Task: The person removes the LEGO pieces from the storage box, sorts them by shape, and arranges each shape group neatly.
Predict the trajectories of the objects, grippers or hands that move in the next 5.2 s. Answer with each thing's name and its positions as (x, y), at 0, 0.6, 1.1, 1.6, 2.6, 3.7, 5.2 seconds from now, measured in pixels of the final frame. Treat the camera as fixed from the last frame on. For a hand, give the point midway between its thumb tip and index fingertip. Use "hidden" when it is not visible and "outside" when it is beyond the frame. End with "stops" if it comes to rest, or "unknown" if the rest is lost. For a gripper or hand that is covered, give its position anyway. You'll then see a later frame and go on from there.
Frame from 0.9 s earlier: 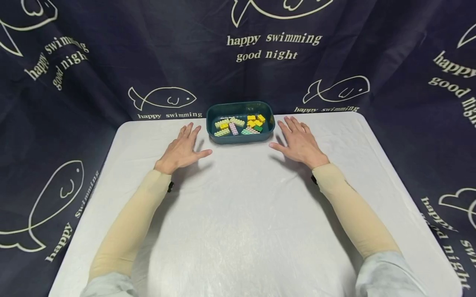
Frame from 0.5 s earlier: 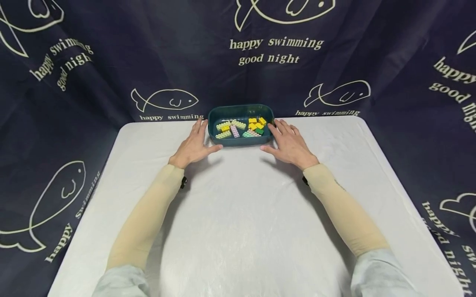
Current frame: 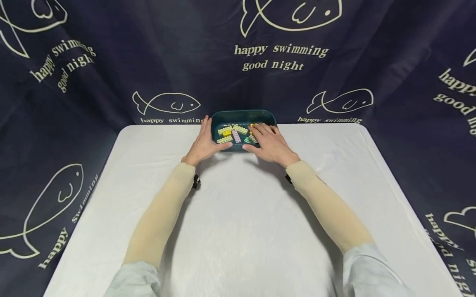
long pale yellow LEGO brick: (240, 130) (240, 130) (240, 129) (239, 129) (242, 131) (227, 165) (222, 167)
right hand: (251, 136) (247, 128) (248, 134) (248, 133) (252, 140) (236, 172) (245, 132)

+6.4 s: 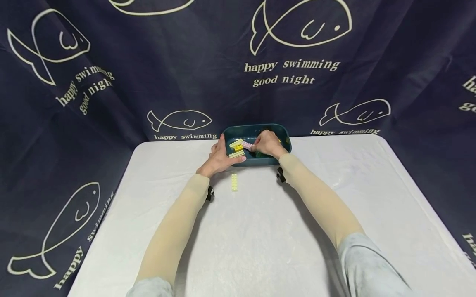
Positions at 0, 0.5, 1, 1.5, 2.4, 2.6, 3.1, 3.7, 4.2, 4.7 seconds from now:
long pink LEGO brick: (247, 146) (247, 143) (252, 145) (255, 148) (246, 175) (244, 176) (243, 178) stops
right hand: (257, 149) (257, 146) (261, 150) (264, 154) (255, 180) (253, 181) (252, 187) (249, 189) (254, 154) (251, 139)

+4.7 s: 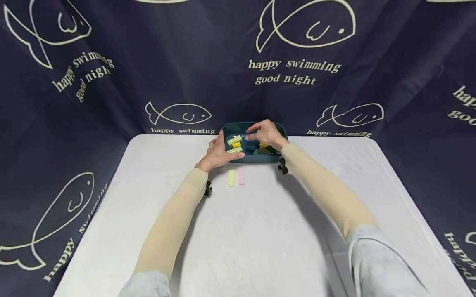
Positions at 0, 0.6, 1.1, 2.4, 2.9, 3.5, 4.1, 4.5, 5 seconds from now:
long pale yellow LEGO brick: (234, 140) (235, 141) (235, 142) (245, 140) (251, 147) (257, 156) (259, 169) (257, 171) (255, 173)
right hand: (250, 136) (243, 139) (244, 143) (254, 144) (260, 152) (267, 161) (269, 175) (267, 179) (263, 185)

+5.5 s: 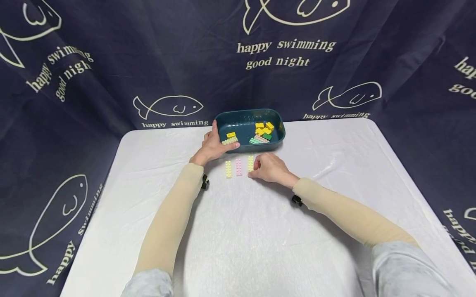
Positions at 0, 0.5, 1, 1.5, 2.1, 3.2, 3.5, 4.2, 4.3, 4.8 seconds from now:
long pale yellow LEGO brick: (230, 141) (230, 141) (230, 141) (230, 141) (229, 141) (230, 138) (232, 136) (244, 131) (246, 131) (256, 134)
right hand: (257, 174) (258, 142) (252, 130) (242, 138) (240, 138) (240, 139) (243, 138) (255, 135) (256, 135) (267, 139)

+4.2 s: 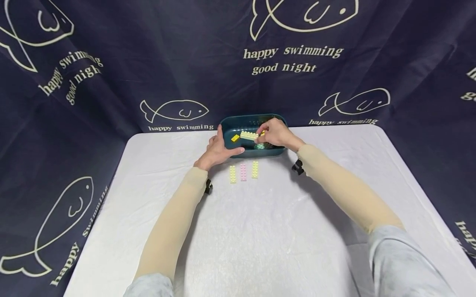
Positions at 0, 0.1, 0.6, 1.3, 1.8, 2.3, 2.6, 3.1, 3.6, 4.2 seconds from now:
long pale yellow LEGO brick: (249, 135) (251, 136) (261, 139) (274, 153) (275, 161) (272, 166) (270, 166) stops
right hand: (260, 139) (262, 139) (272, 144) (286, 159) (286, 166) (282, 172) (281, 176) (277, 180) (279, 164) (279, 143)

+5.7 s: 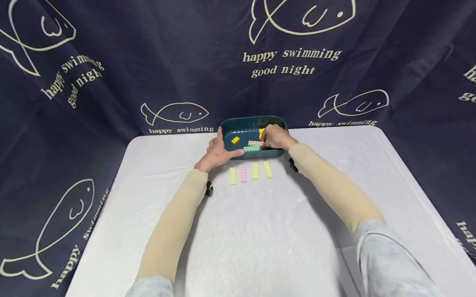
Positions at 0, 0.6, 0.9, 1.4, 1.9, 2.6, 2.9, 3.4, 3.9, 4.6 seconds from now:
long pale peach LEGO brick: (256, 143) (251, 138) (254, 139) (257, 139) (266, 143) (279, 150) (283, 156) (282, 160) (280, 167) (279, 167)
right hand: (264, 145) (261, 138) (261, 136) (266, 135) (276, 138) (291, 148) (293, 154) (291, 159) (289, 173) (287, 170)

